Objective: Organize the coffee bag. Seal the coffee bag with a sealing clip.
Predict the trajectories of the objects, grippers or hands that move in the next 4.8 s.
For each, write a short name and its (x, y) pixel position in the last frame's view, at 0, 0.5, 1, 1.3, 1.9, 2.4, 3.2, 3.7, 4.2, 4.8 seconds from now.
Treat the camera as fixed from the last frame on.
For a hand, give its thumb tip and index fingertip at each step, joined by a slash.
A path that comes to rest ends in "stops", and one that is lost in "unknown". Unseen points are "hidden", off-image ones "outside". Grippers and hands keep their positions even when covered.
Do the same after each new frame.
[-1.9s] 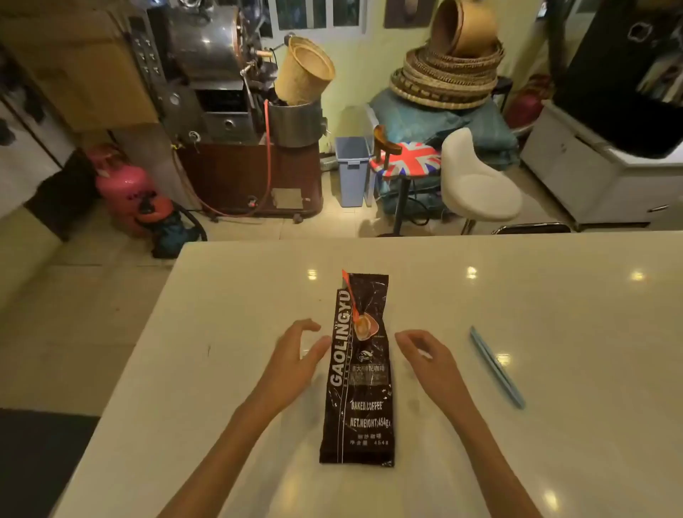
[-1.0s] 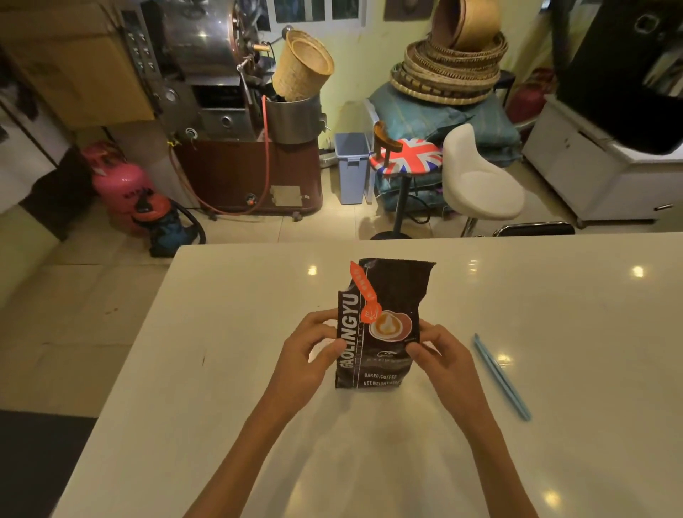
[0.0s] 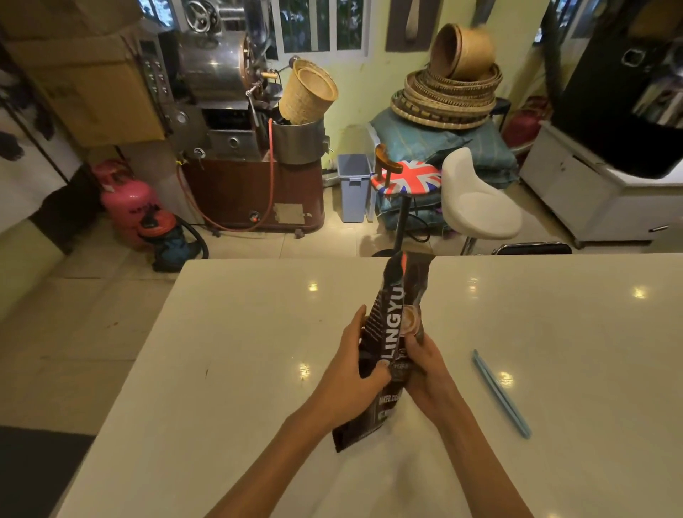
dark brown GAOLINGYU coffee bag: (386, 350) (369, 342) (402, 337) (414, 340) (368, 350) (364, 347) (378, 374) (370, 373) (362, 389) (366, 384)
light blue sealing clip: (502, 394) (502, 394) (502, 394) (502, 394) (502, 394) (502, 394) (502, 394) (502, 394) (495, 384) (379, 371)
left hand: (399, 360)/(369, 301) (365, 337)/(363, 318) (394, 349)/(397, 354) (384, 354)/(386, 359) (352, 295)/(354, 295) (348, 298)/(332, 272) (371, 345)/(368, 339) (360, 340)/(356, 337) (343, 356)/(347, 352) (358, 360)/(366, 352)
right hand: (400, 328)/(389, 314) (380, 328)/(381, 318) (444, 304)/(417, 302) (433, 287)/(423, 296) (376, 323)/(376, 319) (365, 351)/(404, 295) (403, 342)/(406, 335) (389, 341)/(380, 343) (486, 392)/(500, 370) (370, 374)/(367, 363)

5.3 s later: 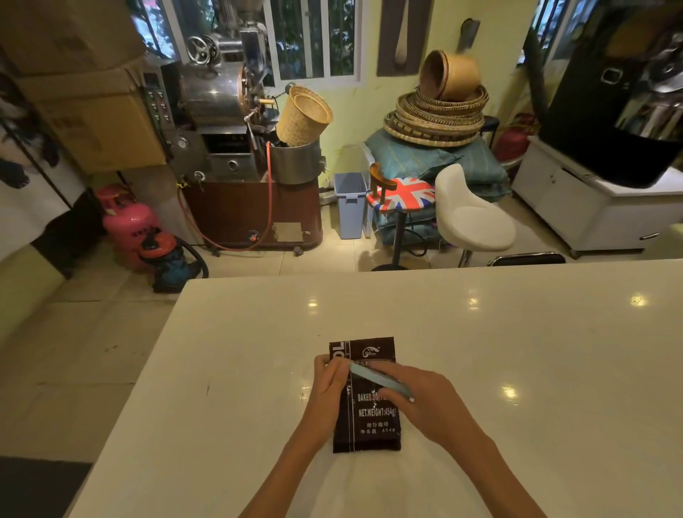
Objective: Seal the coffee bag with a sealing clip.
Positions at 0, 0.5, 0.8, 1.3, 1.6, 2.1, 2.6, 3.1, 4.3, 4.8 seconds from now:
light blue sealing clip: (380, 379) (387, 386) (388, 388) (382, 389) (381, 387) (403, 362) (370, 359) stops
left hand: (349, 371)/(345, 367) (350, 365)/(354, 370) (354, 365)/(359, 372) (349, 361)/(353, 368) (345, 359)/(354, 364) (348, 375)/(329, 340) (358, 374)/(339, 339) (357, 373)/(335, 341) (342, 349)/(344, 347) (343, 349)/(343, 348)
right hand: (378, 390)/(372, 361) (388, 392)/(381, 370) (394, 395)/(388, 375) (382, 398)/(378, 385) (401, 401)/(396, 391) (424, 368)/(419, 359) (389, 361)/(396, 329) (381, 355)/(388, 331) (380, 356)/(386, 338) (381, 357)/(386, 340)

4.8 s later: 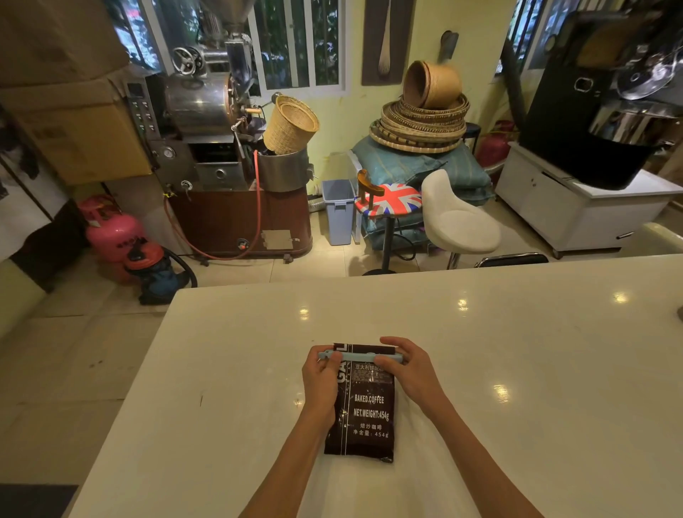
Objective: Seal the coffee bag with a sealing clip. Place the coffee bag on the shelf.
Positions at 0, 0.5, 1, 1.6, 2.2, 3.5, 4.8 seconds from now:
dark brown GAOLINGYU coffee bag: (363, 403) (363, 403) (367, 399) (356, 393) (386, 385) outside hidden
light blue sealing clip: (362, 357) (361, 356) (364, 354) (349, 351) (376, 339) outside hidden
left hand: (338, 353)/(338, 352) (337, 353)/(335, 353) (342, 349)/(341, 349) (340, 361)/(339, 354) (372, 369)/(365, 364) outside unknown
right hand: (375, 359)/(380, 342) (374, 359)/(382, 342) (365, 361)/(377, 354) (366, 362)/(362, 372) (383, 369)/(393, 359) outside unknown

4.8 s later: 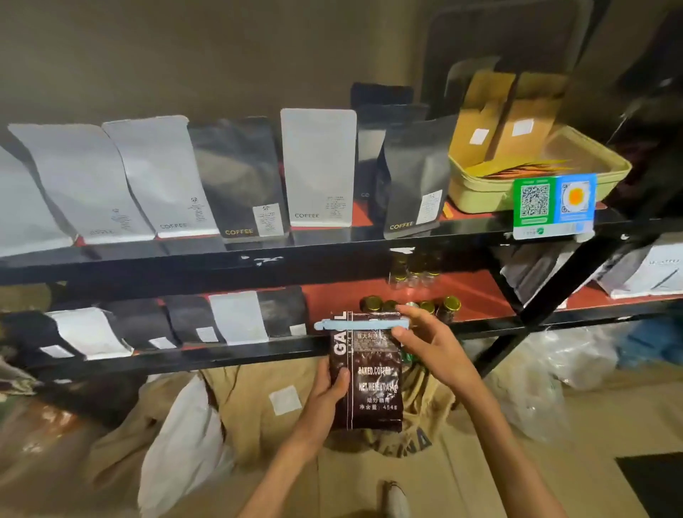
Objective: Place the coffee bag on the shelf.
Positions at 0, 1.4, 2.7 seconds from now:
dark brown GAOLINGYU coffee bag: (366, 372) (334, 310) (330, 311)
light blue sealing clip: (362, 324) (332, 296) (328, 297)
left hand: (351, 375)/(353, 360) (290, 296)/(286, 303) (291, 297)/(290, 305)
right hand: (393, 331)/(392, 311) (343, 294)/(350, 292) (338, 296)/(344, 292)

